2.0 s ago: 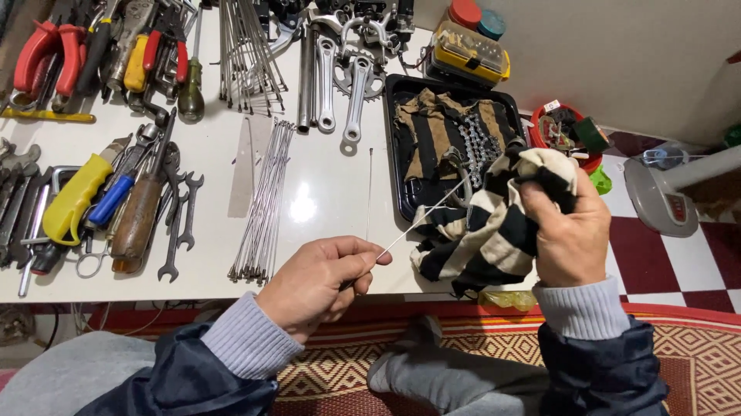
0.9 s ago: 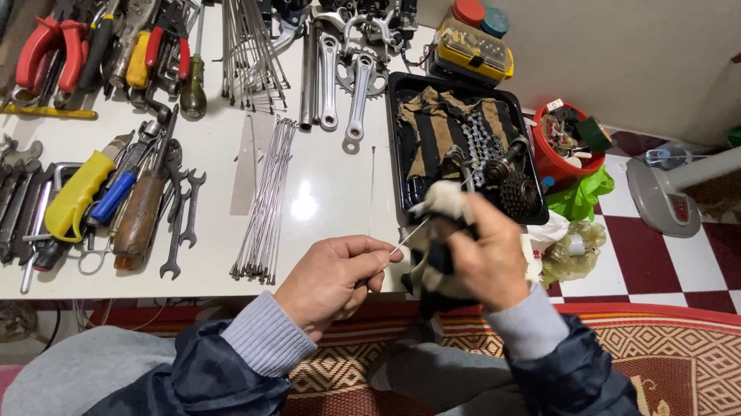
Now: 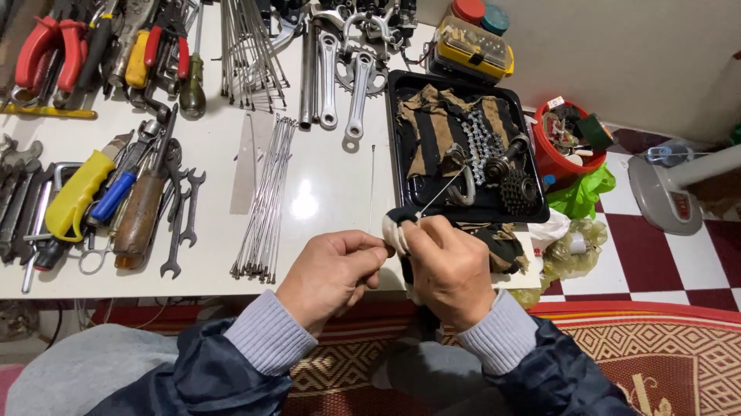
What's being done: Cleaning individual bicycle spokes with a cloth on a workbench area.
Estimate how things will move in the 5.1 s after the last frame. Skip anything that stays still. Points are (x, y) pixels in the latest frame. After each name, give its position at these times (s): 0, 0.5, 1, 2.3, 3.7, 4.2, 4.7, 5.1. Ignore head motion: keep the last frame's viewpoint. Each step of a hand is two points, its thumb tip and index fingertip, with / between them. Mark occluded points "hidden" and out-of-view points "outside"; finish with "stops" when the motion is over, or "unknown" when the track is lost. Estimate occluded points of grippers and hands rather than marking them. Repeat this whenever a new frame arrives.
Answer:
black and cream striped cloth: (402, 237) (432, 279) (450, 251) (433, 265) (483, 236) (489, 226) (464, 239) (436, 258)
silver bicycle spoke: (419, 215) (522, 178) (452, 199) (449, 198) (436, 211) (458, 215) (456, 215) (451, 201)
left hand: (379, 254)/(385, 254) (388, 236)/(389, 216) (398, 259)/(397, 243) (392, 255)/(410, 249) (352, 248)/(374, 234) (383, 268)/(401, 270) (387, 271)/(404, 267) (386, 266)/(404, 259)
right hand: (412, 232)/(399, 232) (455, 214)/(450, 200) (478, 181)/(475, 186) (446, 211)/(434, 200) (512, 179)/(504, 186) (543, 171)/(531, 165) (504, 181)/(490, 167) (464, 203)/(450, 195)

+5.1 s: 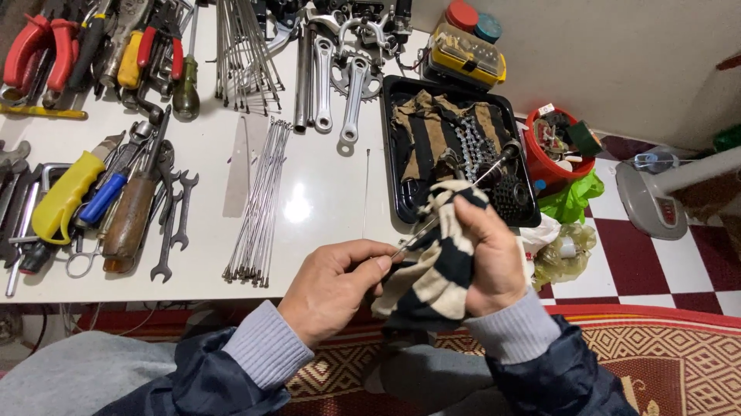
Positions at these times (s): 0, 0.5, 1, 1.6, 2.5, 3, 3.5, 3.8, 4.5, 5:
black and cream striped cloth: (434, 260) (456, 244) (455, 239) (427, 277) (450, 271) (471, 263) (479, 256) (479, 247) (417, 270) (449, 219)
silver bicycle spoke: (449, 203) (447, 225) (436, 228) (327, 254) hidden hidden hidden hidden hidden hidden
silver bicycle spoke: (366, 210) (366, 210) (366, 210) (366, 210) (366, 210) (366, 210) (366, 210) (359, 220) (439, 182) (459, 177)
left hand: (385, 268)/(403, 261) (385, 277)/(403, 276) (380, 271)/(395, 261) (335, 241)/(341, 240) (245, 216)/(240, 224) (359, 255)/(338, 264) (349, 250)/(337, 261) (352, 240)/(350, 246) (395, 253)/(397, 244) (393, 239)/(393, 234)
right hand: (461, 206)/(448, 198) (498, 190)/(484, 184) (500, 182)/(482, 174) (434, 231)/(418, 208) (475, 214)/(464, 206) (498, 211)/(490, 207) (530, 199)/(517, 191) (537, 194)/(522, 184) (416, 220)/(412, 217) (473, 151)/(471, 158)

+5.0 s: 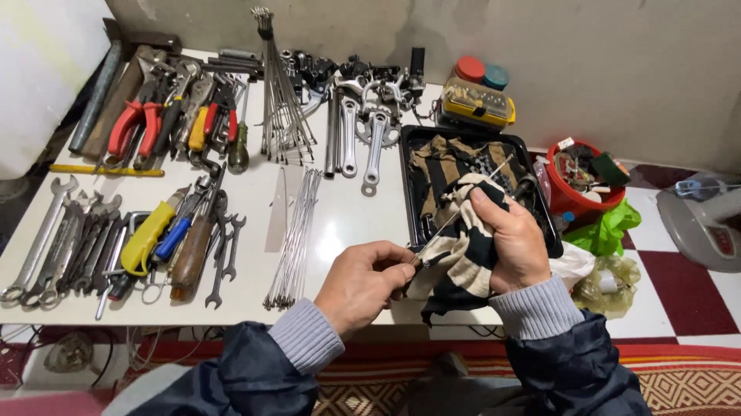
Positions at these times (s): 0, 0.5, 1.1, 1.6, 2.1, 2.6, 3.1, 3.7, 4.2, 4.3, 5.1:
black and cream striped cloth: (457, 248) (425, 269) (412, 269) (467, 229) (415, 267) (461, 236) (457, 235) (462, 238) (465, 235) (465, 236) (455, 244)
silver bicycle spoke: (459, 211) (447, 202) (446, 192) (447, 211) (453, 197) (451, 214) (454, 217) (451, 214) (450, 223) (450, 224) (437, 234)
left hand: (409, 269)/(410, 264) (395, 265)/(401, 259) (396, 257)/(405, 254) (396, 264)/(405, 262) (397, 248)/(405, 240) (397, 257)/(403, 250) (403, 265)/(412, 266) (390, 260)/(396, 254) (401, 272)/(405, 287) (400, 272)/(404, 284) (404, 271)/(403, 275)
right hand: (473, 189)/(472, 195) (437, 222)/(427, 217) (414, 234)/(408, 220) (506, 171)/(493, 162) (424, 226)/(416, 214) (504, 181)/(495, 179) (488, 185)/(476, 179) (503, 187)/(496, 175) (504, 186)/(499, 171) (503, 186)/(498, 171) (489, 191)/(471, 192)

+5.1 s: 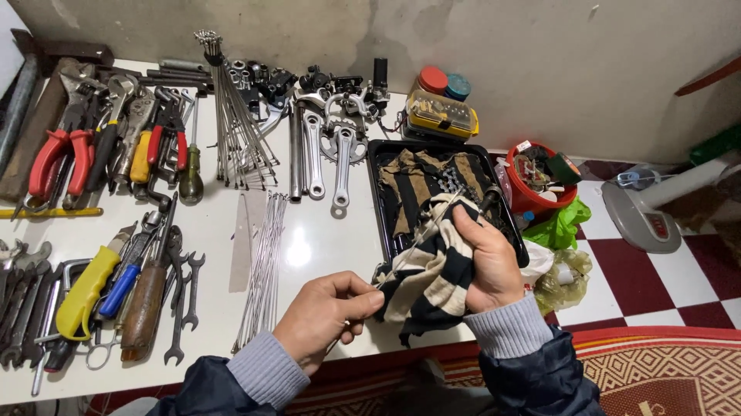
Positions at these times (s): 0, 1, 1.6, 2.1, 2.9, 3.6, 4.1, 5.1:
black and cream striped cloth: (428, 268) (412, 279) (419, 271) (432, 259) (431, 255) (423, 258) (382, 294) (388, 290)
silver bicycle spoke: (410, 261) (410, 260) (420, 241) (420, 241) (417, 245) (417, 255) (405, 210) (412, 219)
left hand: (378, 300)/(377, 304) (375, 292)/(383, 285) (372, 290)/(374, 281) (369, 285)/(370, 274) (372, 291)/(374, 279) (378, 299)/(387, 299) (365, 266)/(362, 263) (368, 280)/(368, 268)
right hand: (460, 211)/(441, 212) (418, 238)/(407, 216) (434, 218)/(432, 205) (452, 206)/(451, 197) (456, 200)/(452, 190) (454, 204)/(445, 190) (390, 241)/(381, 239) (390, 242)/(385, 236)

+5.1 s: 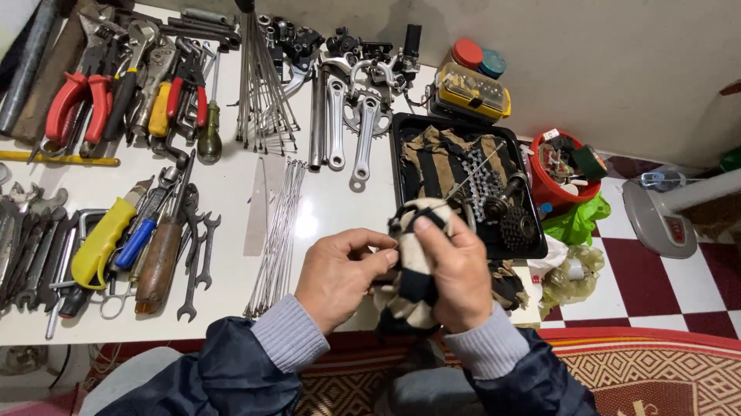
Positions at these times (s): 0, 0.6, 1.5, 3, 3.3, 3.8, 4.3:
black and cream striped cloth: (415, 268) (427, 258) (410, 276) (431, 243) (415, 277) (455, 243) (414, 280)
silver bicycle spoke: (446, 199) (441, 216) (436, 206) (389, 220) (424, 205) (445, 224) (441, 207)
left hand: (393, 257)/(393, 245) (397, 260)/(400, 252) (391, 255)/(391, 248) (391, 258)/(396, 260) (397, 266)/(407, 267) (399, 277)/(413, 276) (398, 254)/(413, 255)
right hand: (422, 220)/(417, 213) (440, 205)/(434, 190) (411, 229)/(408, 220) (449, 223)/(447, 214) (417, 238)/(397, 230) (485, 189)/(467, 189) (427, 233)/(415, 224)

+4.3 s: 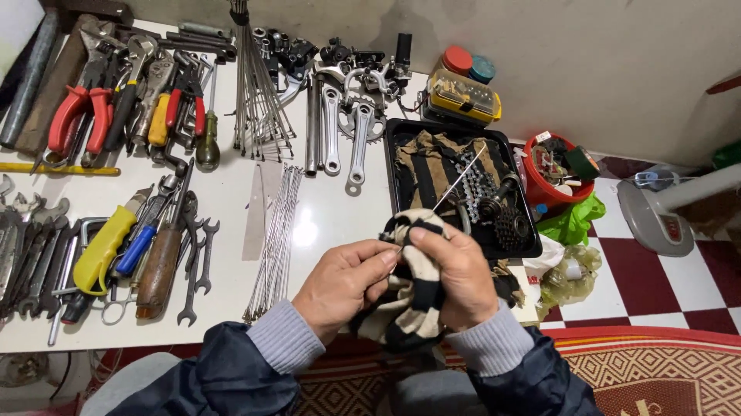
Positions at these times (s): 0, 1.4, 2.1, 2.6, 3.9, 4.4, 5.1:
black and cream striped cloth: (408, 283) (422, 275) (457, 245) (450, 251) (450, 252) (445, 252) (417, 279)
silver bicycle spoke: (432, 210) (441, 221) (443, 244) (439, 235) (437, 238) (436, 233) (437, 218)
left hand: (391, 258)/(406, 258) (392, 264)/(402, 272) (400, 289)/(407, 294) (391, 279)/(399, 288) (386, 286)/(392, 278) (386, 287)/(394, 282) (389, 270)/(392, 266)
right hand: (419, 236)/(408, 227) (434, 234)/(422, 210) (500, 194)/(488, 185) (482, 198)/(466, 180) (494, 204)/(491, 195) (477, 202)/(466, 190) (422, 231)/(420, 224)

